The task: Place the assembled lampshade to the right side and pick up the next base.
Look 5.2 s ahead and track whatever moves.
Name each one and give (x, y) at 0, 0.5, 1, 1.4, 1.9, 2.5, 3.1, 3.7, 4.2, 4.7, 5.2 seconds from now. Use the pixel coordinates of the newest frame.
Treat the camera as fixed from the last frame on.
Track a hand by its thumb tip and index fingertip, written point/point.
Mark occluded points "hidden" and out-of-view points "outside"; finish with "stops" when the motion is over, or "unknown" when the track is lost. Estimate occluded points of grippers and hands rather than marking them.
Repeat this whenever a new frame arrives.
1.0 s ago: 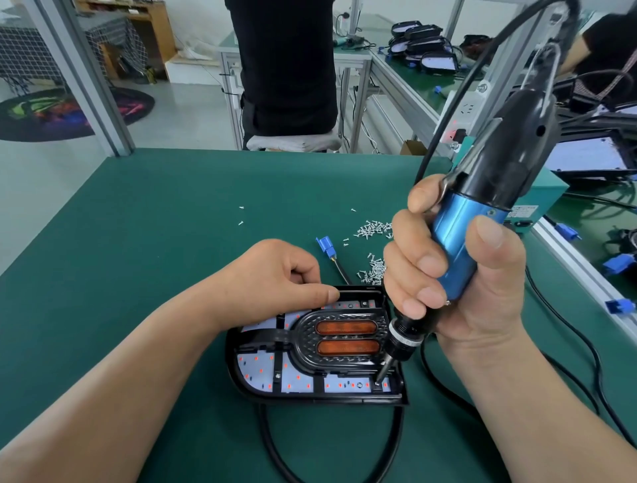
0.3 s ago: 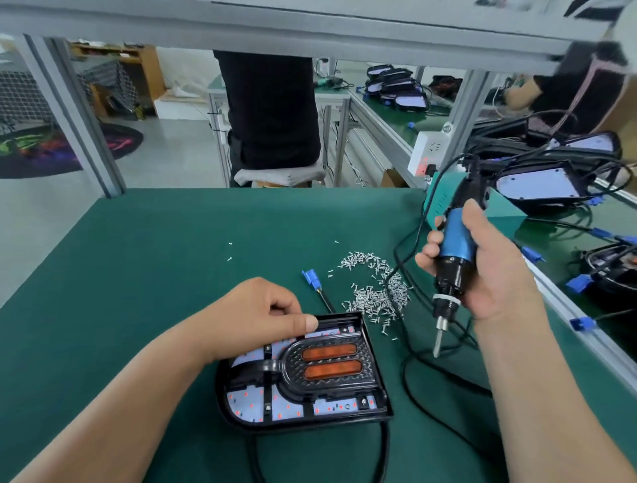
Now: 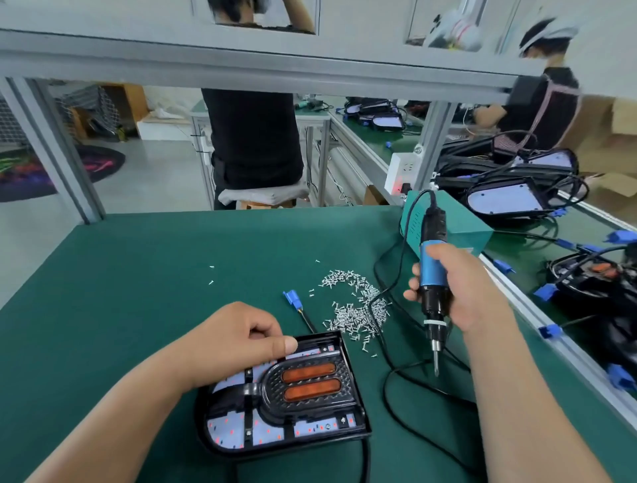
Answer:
blue and black electric screwdriver: (433, 274) (419, 285) stops
black lamp assembly with orange reflectors and cable: (284, 395) (283, 398) (283, 397) (274, 396) (282, 398) (290, 344) (285, 280) (299, 281) (432, 226) outside outside
left hand: (295, 343)/(272, 357) (295, 347)/(271, 358) (295, 348)/(270, 358) (286, 347)/(272, 355) (294, 347)/(281, 355) (281, 307)/(262, 320) (255, 269)/(254, 289) (264, 267)/(283, 283) (267, 289)/(276, 308) (265, 302)/(277, 316) (262, 294)/(270, 312)
right hand: (420, 249)/(418, 257) (395, 276)/(415, 285) (384, 266)/(388, 266) (327, 337)/(327, 334) (331, 273)/(328, 277) (329, 302)/(314, 301) (306, 296)/(325, 242) (316, 306)/(308, 280) (441, 260)/(436, 227) outside outside

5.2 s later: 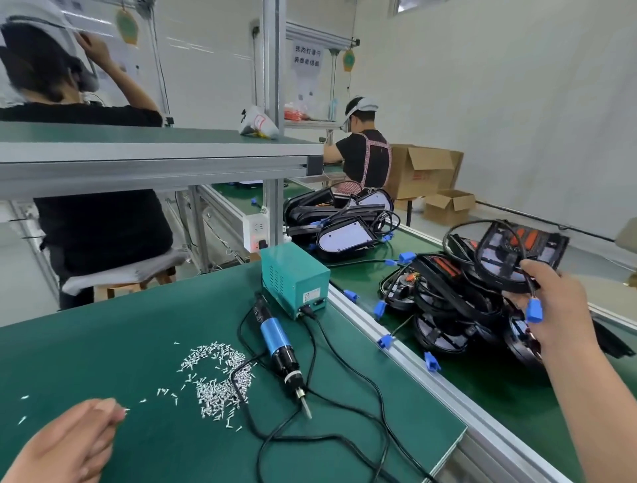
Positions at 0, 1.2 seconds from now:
right hand: (524, 263)/(523, 264) (546, 259)/(539, 264)

